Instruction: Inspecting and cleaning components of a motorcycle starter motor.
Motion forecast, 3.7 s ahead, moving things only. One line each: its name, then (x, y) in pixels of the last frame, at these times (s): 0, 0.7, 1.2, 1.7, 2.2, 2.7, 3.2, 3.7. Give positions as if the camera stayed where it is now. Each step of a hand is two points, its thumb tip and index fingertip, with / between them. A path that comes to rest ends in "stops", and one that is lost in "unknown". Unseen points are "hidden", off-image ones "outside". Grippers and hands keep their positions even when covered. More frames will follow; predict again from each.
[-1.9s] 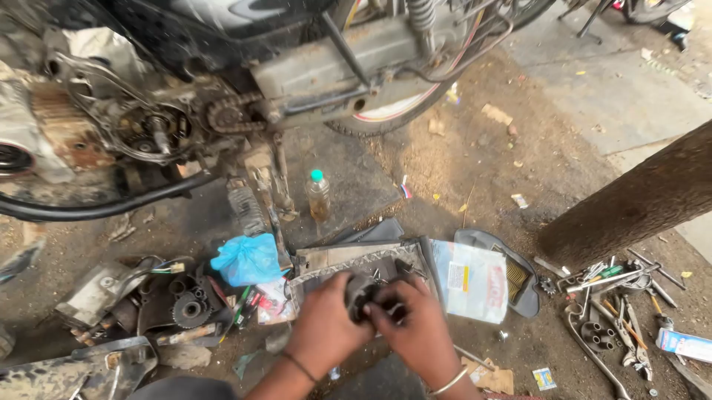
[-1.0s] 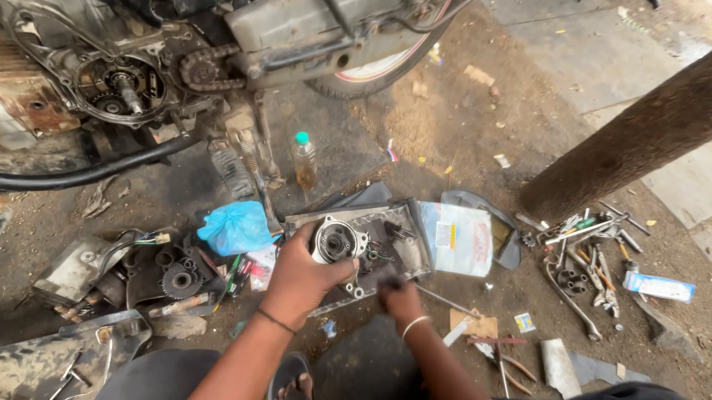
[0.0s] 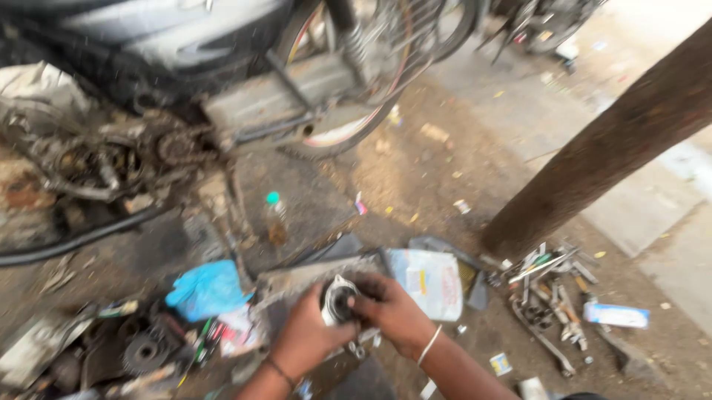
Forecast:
silver starter motor housing cover: (340, 301) (344, 310) (396, 265) (426, 290) (400, 286) (385, 301) (370, 386) (373, 383)
left hand: (355, 324)/(340, 290) (329, 289)/(338, 292) (302, 293)/(307, 294) (301, 334)/(295, 326) (289, 318)/(283, 318) (368, 323)/(367, 305) (348, 393)/(332, 363) outside/(308, 358)
right hand: (350, 298)/(342, 283) (358, 295)/(344, 280) (406, 258)/(389, 238) (441, 278)/(431, 260) (410, 289)/(412, 267) (398, 294)/(387, 276) (421, 322)/(336, 334) (417, 307)/(338, 338)

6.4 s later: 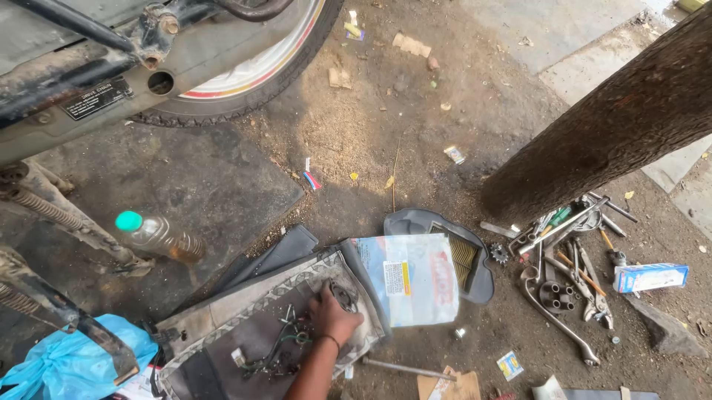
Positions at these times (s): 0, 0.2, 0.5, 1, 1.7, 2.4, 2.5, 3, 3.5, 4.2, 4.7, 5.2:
grey starter housing with toothed gear: (342, 296) (333, 297) (331, 316) (331, 378) outside hidden hidden hidden outside outside outside outside
left hand: (359, 315)/(319, 279) (351, 317)/(314, 277) (348, 340)/(312, 287) outside/(303, 337) outside unknown

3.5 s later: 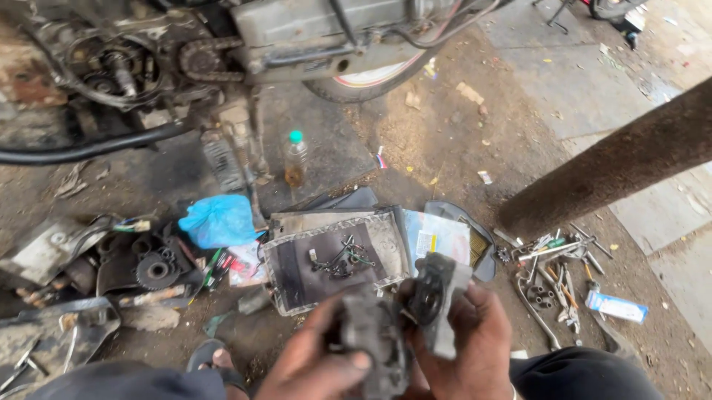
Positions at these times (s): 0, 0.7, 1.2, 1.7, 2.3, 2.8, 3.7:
silver starter motor housing cover: (438, 302) (452, 315) (458, 328) (414, 351) (382, 349) (476, 315) (600, 323)
grey starter housing with toothed gear: (370, 342) (338, 315) (349, 323) (342, 317) (345, 325) (348, 332) (329, 325)
left hand: (356, 364)/(358, 293) (310, 301)/(327, 264) (340, 329)/(338, 283) (339, 332)/(340, 284) (299, 345)/(319, 318) (289, 301)/(335, 285) (291, 304)/(314, 272)
right hand: (469, 289)/(427, 270) (482, 306)/(446, 280) (478, 371)/(433, 279) (414, 372)/(421, 318) (379, 360)/(395, 306) (459, 342)/(459, 265) (577, 346)/(458, 253)

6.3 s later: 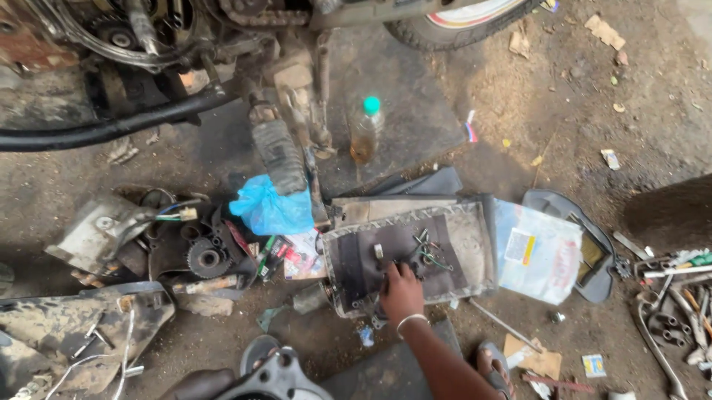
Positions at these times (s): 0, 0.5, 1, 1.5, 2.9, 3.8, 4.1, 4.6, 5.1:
grey starter housing with toothed gear: hidden hidden (314, 343) (407, 376) outside outside outside outside outside
small dark washer ring: hidden hidden (418, 275) outside outside hidden hidden hidden hidden
right hand: (383, 284)/(387, 266) (384, 277)/(388, 266) (419, 283)/(420, 259) outside outside outside outside outside outside

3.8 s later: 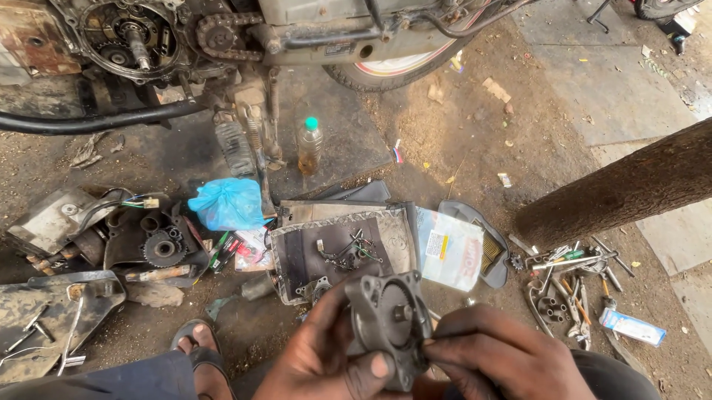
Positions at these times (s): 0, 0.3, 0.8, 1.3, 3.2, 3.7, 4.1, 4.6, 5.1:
silver starter motor housing cover: (318, 290) (318, 290) (318, 290) (318, 290) hidden (394, 274) (434, 347) (500, 386) (400, 352)
grey starter housing with toothed gear: (389, 324) (402, 326) (410, 350) (412, 347) hidden hidden (269, 272) (324, 317) (330, 312)
left hand: (386, 362)/(376, 275) (382, 363)/(382, 272) (394, 376)/(389, 305) (393, 367)/(390, 311) unknown
right hand: (446, 369)/(436, 351) (449, 371)/(446, 332) (474, 383)/(439, 335) (470, 383)/(443, 334) (320, 287)/(327, 267) (398, 314)/(404, 224) (465, 361)/(435, 341) (547, 323)/(433, 313) (441, 332)/(430, 319)

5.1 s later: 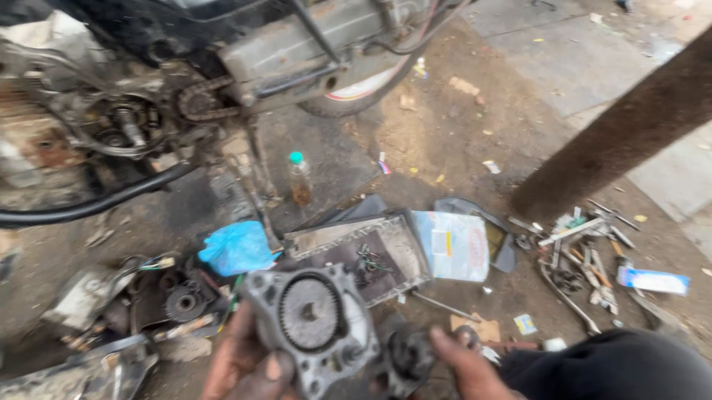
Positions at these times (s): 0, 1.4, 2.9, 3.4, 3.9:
silver starter motor housing cover: (405, 356) (463, 352) (444, 328) (428, 358) (433, 350)
grey starter housing with toothed gear: (315, 324) (345, 323) (341, 316) (335, 312) (370, 329)
left hand: (287, 359)/(288, 273) (312, 340)/(316, 278) (303, 318)/(311, 295) (291, 308)/(326, 291) (316, 322)/(352, 301)
right hand: (442, 329)/(434, 320) (471, 394)/(460, 279) (478, 298)/(440, 286) (464, 374)/(467, 384) (465, 378)/(464, 365)

